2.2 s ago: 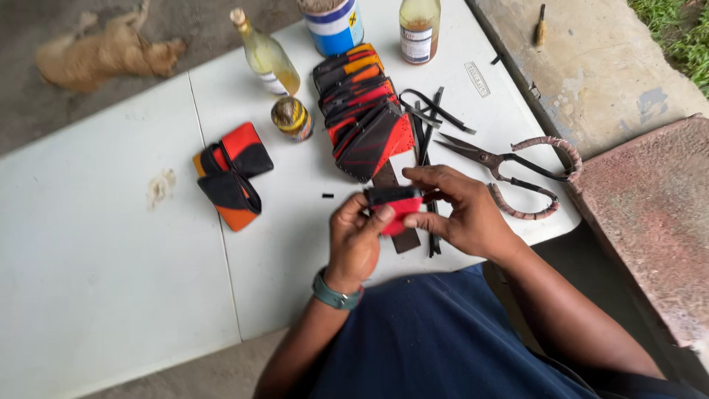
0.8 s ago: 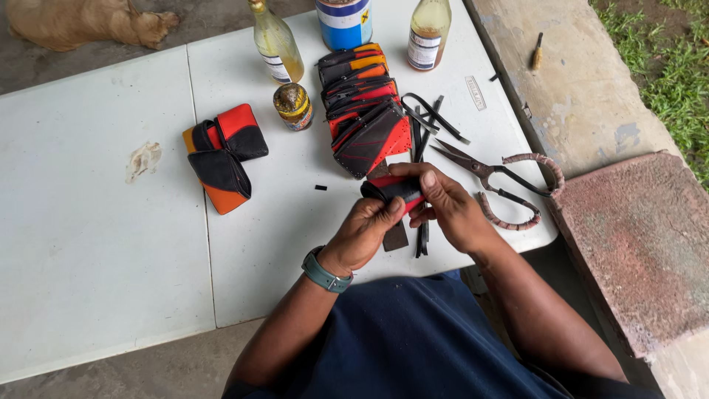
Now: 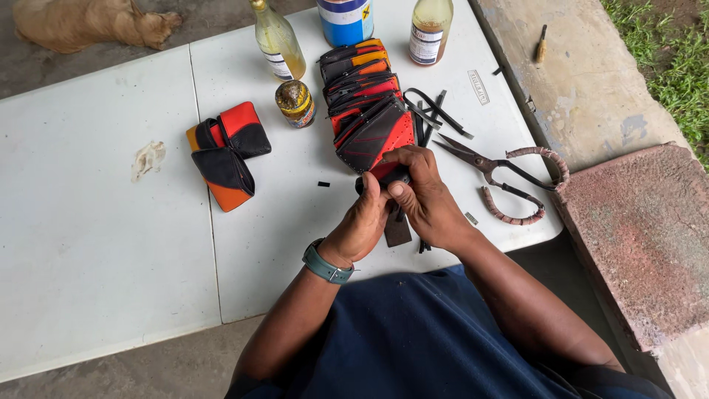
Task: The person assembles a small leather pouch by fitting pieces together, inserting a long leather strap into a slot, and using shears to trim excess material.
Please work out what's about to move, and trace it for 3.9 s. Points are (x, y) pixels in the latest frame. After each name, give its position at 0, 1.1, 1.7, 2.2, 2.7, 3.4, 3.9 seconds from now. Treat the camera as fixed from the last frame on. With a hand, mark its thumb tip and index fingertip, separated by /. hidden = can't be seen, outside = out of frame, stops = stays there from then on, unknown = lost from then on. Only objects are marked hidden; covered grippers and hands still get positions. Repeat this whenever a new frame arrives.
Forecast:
red and black leather pouch: (385, 182) (394, 190) (398, 186) (357, 191) (361, 223) (367, 235) (375, 224)
left hand: (365, 172)/(413, 159) (396, 206)/(408, 206) (392, 189)/(420, 194) (328, 205)/(357, 180) (269, 214)/(373, 219) (340, 248)/(374, 222) (351, 220)/(384, 212)
right hand: (393, 188)/(389, 158) (433, 185)/(395, 170) (408, 187)/(400, 159) (402, 199)/(391, 168) (420, 180)/(373, 181) (421, 190)/(378, 185) (426, 179)/(385, 177)

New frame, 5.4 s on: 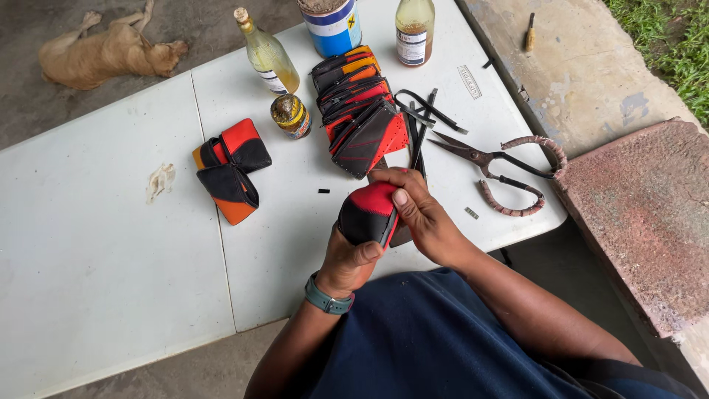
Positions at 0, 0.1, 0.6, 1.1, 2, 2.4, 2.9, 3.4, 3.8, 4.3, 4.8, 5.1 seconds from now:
red and black leather pouch: (370, 215) (370, 212) (366, 206) (367, 199) (363, 205) (362, 196) (364, 194) (364, 186) (367, 191) (372, 194) (334, 200) (340, 201)
left hand: (374, 252)/(381, 199) (384, 245)/(389, 196) (371, 245)/(378, 211) (383, 243)/(382, 220) (368, 237)/(380, 211) (371, 219)/(372, 187) (380, 207)/(383, 184) (380, 203)/(381, 196) (330, 218)/(348, 200) (339, 218)/(356, 210) (360, 226)/(348, 187) (375, 218)/(349, 190)
right hand: (393, 194)/(370, 174) (396, 195)/(374, 176) (402, 189)/(372, 173) (389, 199)/(370, 167) (387, 198)/(360, 179) (385, 201)/(356, 180) (382, 201)/(365, 173) (422, 169)/(397, 154) (418, 166)/(376, 152) (414, 163)/(375, 157) (350, 230)/(341, 213) (348, 217)/(351, 214)

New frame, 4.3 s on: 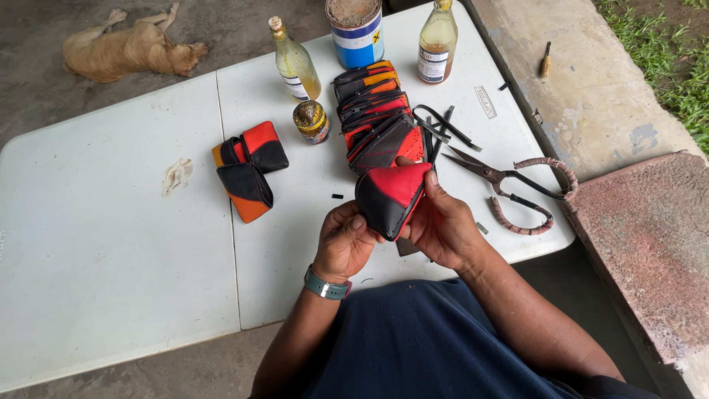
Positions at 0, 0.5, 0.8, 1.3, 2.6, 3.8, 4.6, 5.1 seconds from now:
red and black leather pouch: (391, 198) (350, 202) (353, 204) (329, 191) (364, 195) (346, 177) (244, 163) (263, 167)
left hand: (356, 220)/(374, 213) (375, 230)/(366, 190) (391, 222)/(368, 193) (339, 211)/(345, 179) (359, 189)/(373, 181) (275, 190)/(230, 176) (253, 168)/(203, 156) (290, 174)/(265, 159)
right hand: (436, 171)/(396, 163) (367, 232)/(360, 214) (366, 219)/(369, 216) (357, 228)/(359, 169) (395, 179)/(369, 183) (362, 169)/(372, 154) (428, 113)/(431, 98) (390, 53)/(389, 49)

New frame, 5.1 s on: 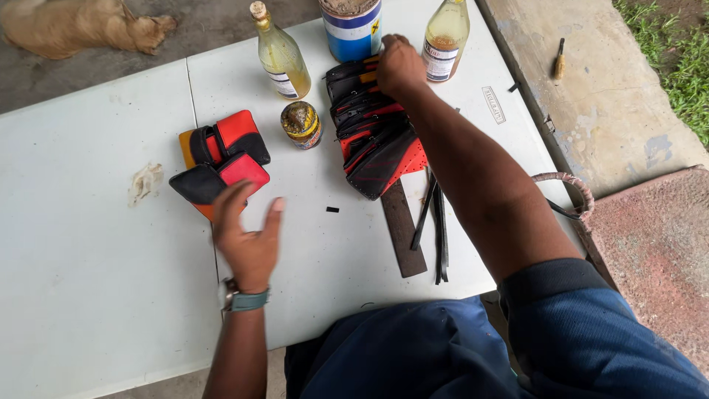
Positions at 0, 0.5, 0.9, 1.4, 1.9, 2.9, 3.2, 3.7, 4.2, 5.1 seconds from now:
yellow and black leather pouch: (357, 81) (372, 71) (403, 85) (467, 38) (415, 172) (375, 222) (364, 229) (381, 245) (416, 238) (405, 254)
red and black stitched leather pouch: hidden hidden (384, 79) (356, 89) stops
left hand: (280, 201)/(251, 186) (391, 108)/(382, 83) (389, 121)/(379, 92) (416, 115)/(400, 81) (404, 173)/(399, 148) (366, 205)/(366, 194) (359, 211)/(359, 200) (391, 297)/(377, 193) (416, 288)/(360, 192) (404, 268)/(394, 168)
right hand: (388, 56)/(387, 50) (390, 62)/(388, 49) (405, 81)/(401, 71) (487, 61)/(480, 49) (443, 207)/(449, 159) (400, 218)/(393, 201) (399, 227)/(401, 215) (388, 244)/(407, 229) (438, 279)/(451, 219) (427, 263)/(426, 232)

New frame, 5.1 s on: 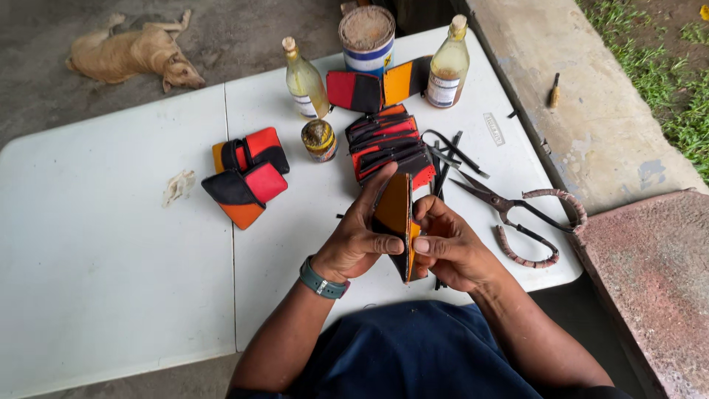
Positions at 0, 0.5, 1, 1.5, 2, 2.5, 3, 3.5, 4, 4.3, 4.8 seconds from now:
yellow and black leather pouch: (397, 225) (394, 222) (392, 215) (394, 212) (404, 217) (403, 227) (410, 234) (405, 240) (409, 246) (412, 250) (397, 283)
left hand: (398, 246)/(394, 165) (395, 245)/(393, 170) (392, 239)/(391, 171) (398, 225)/(381, 186) (409, 231)/(393, 193) (402, 213)/(400, 184) (413, 223)/(410, 198) (403, 218)/(405, 202) (405, 218)/(407, 205) (407, 224)/(407, 210) (392, 275)/(401, 276)
right hand: (419, 243)/(420, 219) (413, 245)/(416, 208) (407, 242)/(419, 203) (405, 230)/(421, 203) (414, 219)/(425, 200) (413, 220)/(410, 197) (417, 211)/(423, 211) (417, 220)/(412, 205) (418, 222)/(412, 207) (418, 219)/(418, 218) (410, 314)/(408, 288)

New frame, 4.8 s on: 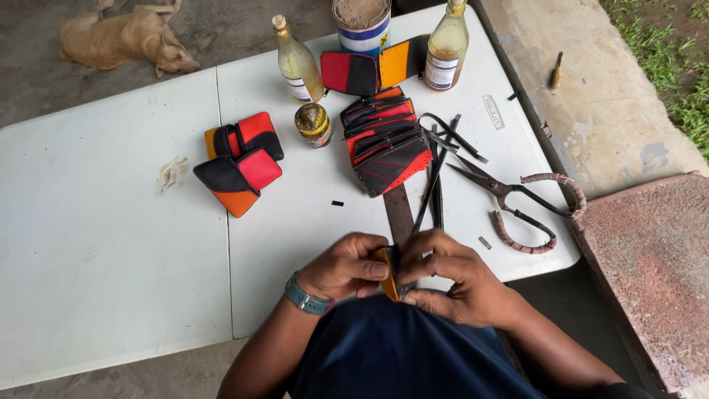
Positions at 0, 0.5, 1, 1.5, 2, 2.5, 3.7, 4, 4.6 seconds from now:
yellow and black leather pouch: (390, 274) (402, 238) (402, 224) (397, 221) (398, 221) (387, 197) (390, 224) (388, 222) (386, 212)
left hand: (385, 266)/(394, 267) (406, 239)/(404, 237) (401, 226)/(383, 224) (395, 238)/(394, 202) (399, 248)/(400, 196) (404, 218)/(385, 159) (386, 229)/(371, 220) (384, 229)/(371, 218) (391, 231)/(382, 224)
right hand: (402, 306)/(400, 279) (414, 238)/(413, 238) (412, 237)/(417, 232) (409, 220)/(406, 214) (407, 212)/(399, 211) (425, 232)/(431, 162) (404, 225)/(388, 207) (398, 227)/(386, 207) (398, 230)/(390, 214)

